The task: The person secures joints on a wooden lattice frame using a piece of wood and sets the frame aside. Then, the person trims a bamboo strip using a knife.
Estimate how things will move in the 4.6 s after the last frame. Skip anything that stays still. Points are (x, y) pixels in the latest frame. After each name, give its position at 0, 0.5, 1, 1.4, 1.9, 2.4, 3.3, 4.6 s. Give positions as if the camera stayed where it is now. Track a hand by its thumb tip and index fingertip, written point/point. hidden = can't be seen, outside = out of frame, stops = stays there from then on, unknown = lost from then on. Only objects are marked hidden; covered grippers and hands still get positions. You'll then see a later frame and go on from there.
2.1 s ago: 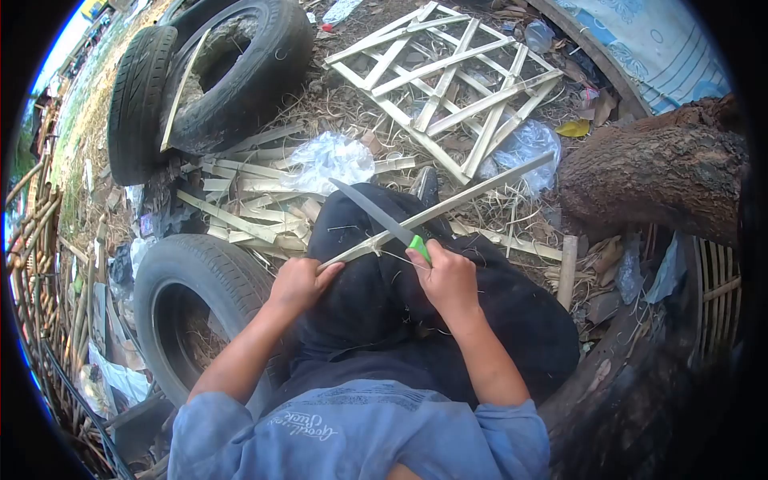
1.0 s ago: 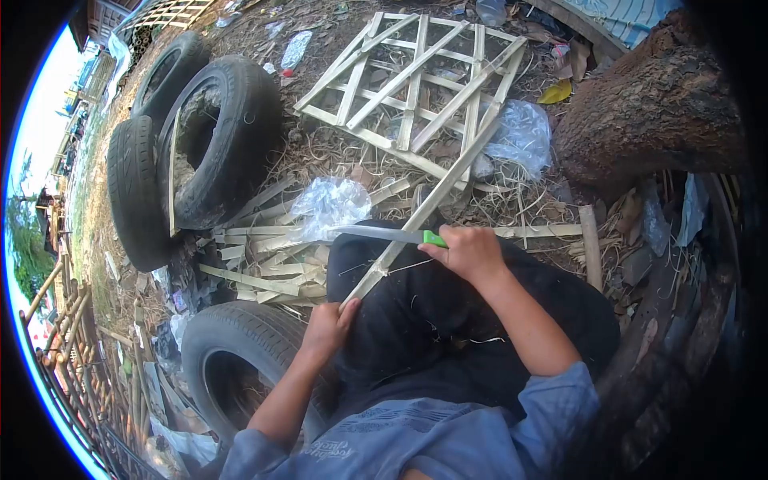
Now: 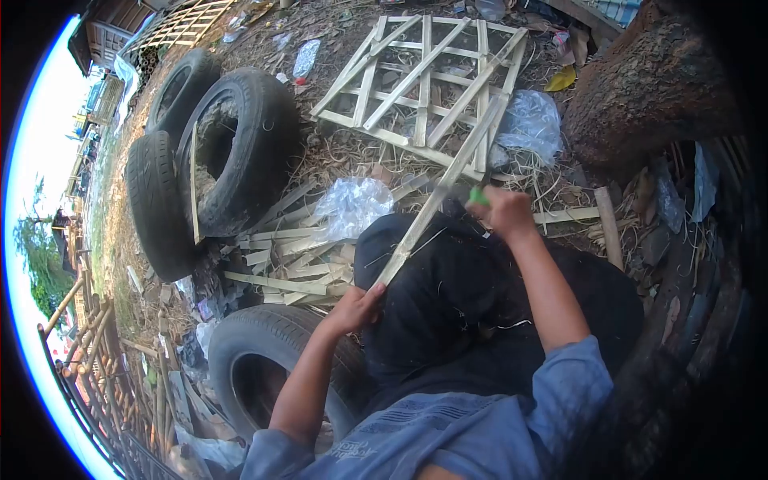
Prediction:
long pale bamboo strip: (434, 202) (444, 202) (440, 201) (448, 201) (446, 206) (353, 185) (422, 309) (422, 223)
green-handled knife: (456, 190) (421, 237) (561, 135) (468, 201) (577, 144) (542, 240) (561, 214) (484, 171)
left hand: (381, 285)/(369, 319) (382, 292)/(371, 325) (378, 291)/(370, 323) (383, 290)/(374, 321) (383, 293)/(370, 319) (389, 282)/(418, 301) (367, 336)/(359, 316) (394, 296)/(391, 317)
right hand: (467, 203)/(492, 202) (451, 247)/(476, 244) (569, 150)/(580, 169) (486, 223)/(496, 234) (590, 165)/(601, 182) (516, 276)/(527, 287) (538, 283)/(561, 278) (501, 190)/(515, 203)

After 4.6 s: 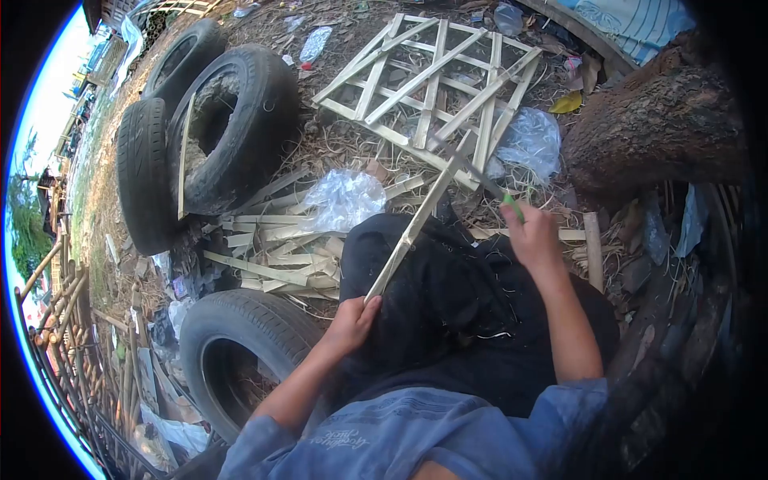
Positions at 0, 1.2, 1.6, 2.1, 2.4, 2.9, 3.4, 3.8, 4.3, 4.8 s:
long pale bamboo strip: (415, 226) (401, 233) (406, 232) (394, 232) (404, 229) (404, 240) (409, 235) (404, 235) (397, 235) (405, 236)
green-handled knife: (486, 182) (452, 162) (529, 153) (432, 173) (533, 161) (418, 201) (482, 184) (464, 154) (402, 224) (523, 165)
left hand: (380, 295)/(374, 316) (373, 279)/(364, 315) (375, 284)/(369, 321) (377, 281)/(371, 312) (380, 288)/(373, 315) (381, 290)/(373, 306) (378, 299)/(372, 313) (377, 295)/(367, 319) (367, 286)/(360, 322) (370, 282)/(367, 319)
right hand: (501, 203)/(511, 217) (468, 178)/(488, 183) (538, 178)/(540, 193) (447, 186)/(470, 195) (542, 182)/(548, 198) (439, 211)/(467, 210) (498, 208)/(509, 221) (473, 168)/(488, 183) (429, 234)/(456, 230) (520, 176)/(527, 193)

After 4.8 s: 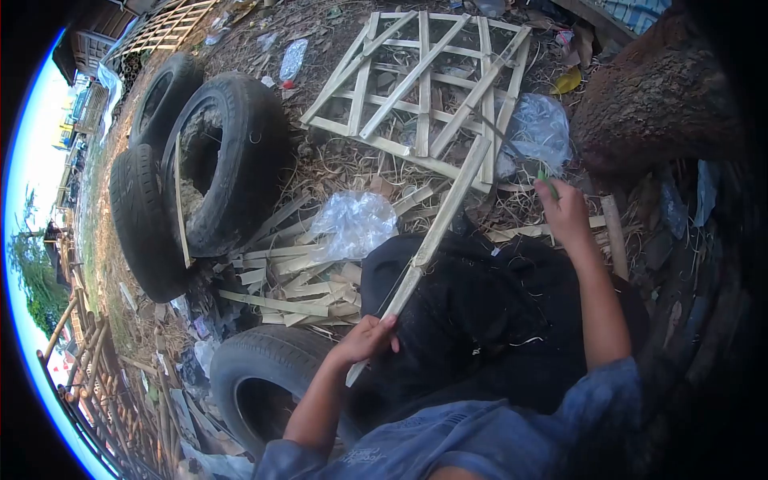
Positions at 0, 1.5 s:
green-handled knife: (538, 166) (480, 237)
right hand: (538, 179)/(546, 194) (511, 259)/(500, 282)

